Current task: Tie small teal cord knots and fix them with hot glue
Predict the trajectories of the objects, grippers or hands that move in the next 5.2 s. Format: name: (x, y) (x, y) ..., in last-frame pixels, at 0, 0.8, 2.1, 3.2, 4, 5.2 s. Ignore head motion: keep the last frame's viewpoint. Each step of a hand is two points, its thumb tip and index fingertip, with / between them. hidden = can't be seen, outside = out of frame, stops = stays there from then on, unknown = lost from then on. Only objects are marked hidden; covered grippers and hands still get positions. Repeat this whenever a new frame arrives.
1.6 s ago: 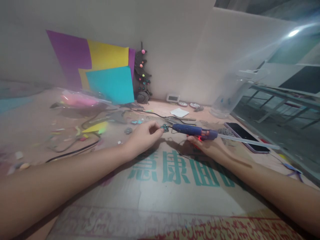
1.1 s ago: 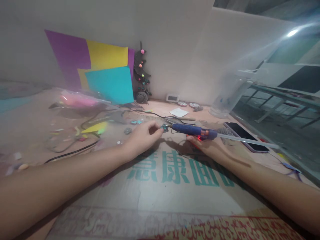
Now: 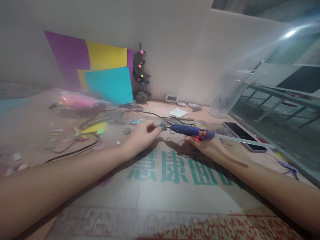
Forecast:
blue hot glue gun: (193, 132) (196, 98) (192, 107) stops
small teal cord knot: (163, 127) (168, 134) (167, 131) (167, 131) (168, 134) (168, 134)
wooden-handled awl: (186, 119) (186, 119) hidden hidden (202, 148) (204, 149)
left hand: (162, 128)/(156, 134) (166, 135)/(161, 140) (165, 131)/(160, 136) (164, 133)/(160, 138) stops
right hand: (184, 135)/(188, 137) (193, 103)/(194, 104) (184, 117)/(185, 119) unknown

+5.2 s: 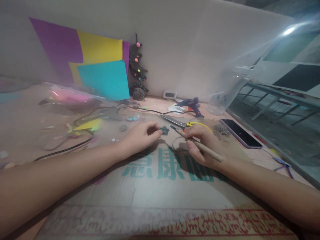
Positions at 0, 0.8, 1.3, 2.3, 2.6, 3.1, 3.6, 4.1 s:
small teal cord knot: (165, 131) (171, 133) (172, 136) (168, 142) (167, 142) (169, 138) (170, 134) (169, 140)
wooden-handled awl: (201, 145) (193, 136) (194, 137) (187, 145) (186, 148) (189, 141) (192, 139) (189, 141)
left hand: (161, 132)/(158, 136) (168, 136)/(164, 134) (167, 137)/(169, 129) (165, 139)/(164, 142) (164, 140)/(163, 142) (167, 134)/(165, 140) (169, 134)/(166, 138) (166, 141)/(163, 144)
right hand: (187, 142)/(186, 139) (175, 133)/(176, 135) (175, 136)/(177, 139) (173, 142)/(173, 144) (172, 144)/(172, 145) (174, 139)/(175, 141) (175, 135)/(175, 136) (173, 137)/(171, 134)

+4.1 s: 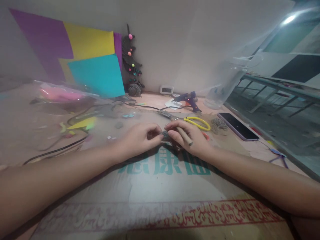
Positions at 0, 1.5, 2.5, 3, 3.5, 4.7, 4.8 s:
small teal cord knot: (165, 135) (162, 125) (161, 124) (161, 124) (161, 126) hidden hidden
wooden-handled awl: (183, 135) (161, 142) stops
scissors with red and yellow handles: (182, 120) (180, 122) (189, 118) (190, 106) (187, 123) (184, 128) (184, 127)
left hand: (163, 137)/(160, 140) (160, 125)/(156, 131) (158, 124)/(155, 130) (158, 124)/(155, 129) (157, 125)/(155, 131) (153, 126)/(158, 127) (154, 126)/(157, 128)
right hand: (169, 132)/(167, 130) (178, 126)/(168, 116) (189, 127)/(184, 114) (190, 113)/(187, 102) (183, 132)/(182, 120) (180, 137)/(182, 124) (181, 136)/(182, 124)

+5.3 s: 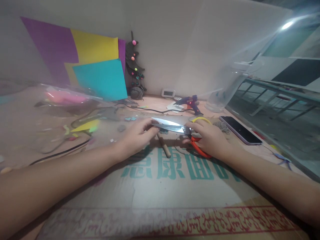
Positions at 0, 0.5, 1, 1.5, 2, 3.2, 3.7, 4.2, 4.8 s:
small teal cord knot: hidden (162, 124) (161, 122) (164, 127) (170, 135) (160, 132) (161, 125) (158, 124) (158, 124)
scissors with red and yellow handles: (186, 131) (193, 126) (189, 129) (195, 126) (185, 132) (186, 134) (188, 130) stops
left hand: (158, 128)/(161, 129) (158, 122)/(155, 129) (162, 129)/(155, 131) (158, 124)/(158, 128) (165, 133)/(161, 139) (161, 129)/(159, 126) (159, 128)/(161, 127) (160, 130)/(163, 126) (159, 131)/(161, 129)
right hand: (184, 138)/(185, 128) (184, 136)/(187, 122) (185, 139)/(186, 126) (187, 132)/(188, 121) (173, 139)/(174, 126) (184, 140)/(184, 129) (185, 136)/(186, 130) stops

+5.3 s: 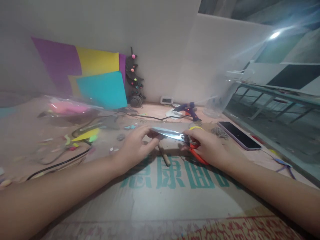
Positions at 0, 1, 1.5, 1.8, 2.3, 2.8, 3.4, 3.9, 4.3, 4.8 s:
small teal cord knot: (157, 135) (159, 132) (158, 131) (156, 131) (156, 131) (156, 132) (162, 133) (158, 128) stops
scissors with red and yellow handles: (185, 139) (189, 134) (186, 136) (186, 137) (185, 136) (185, 136) (191, 134) (188, 135) stops
right hand: (182, 145)/(183, 137) (182, 143)/(183, 131) (182, 144)/(183, 135) (182, 144)/(182, 135) (181, 144)/(182, 135) (182, 143)/(182, 134) (183, 141)/(184, 129) (181, 143)/(183, 131) (181, 143)/(183, 132) (181, 144)/(184, 135)

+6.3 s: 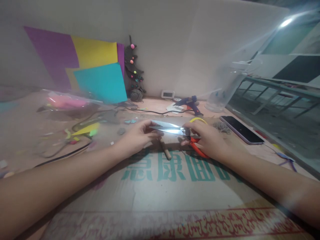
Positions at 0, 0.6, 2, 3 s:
small teal cord knot: (158, 127) (160, 126) (165, 129) (164, 132)
scissors with red and yellow handles: (186, 131) (194, 126) (194, 126) (183, 128)
left hand: (165, 135)/(162, 129) (164, 131)/(161, 131) stops
right hand: (181, 140)/(183, 131) (184, 132)/(186, 119) (185, 131)/(187, 120) (185, 132)/(180, 123)

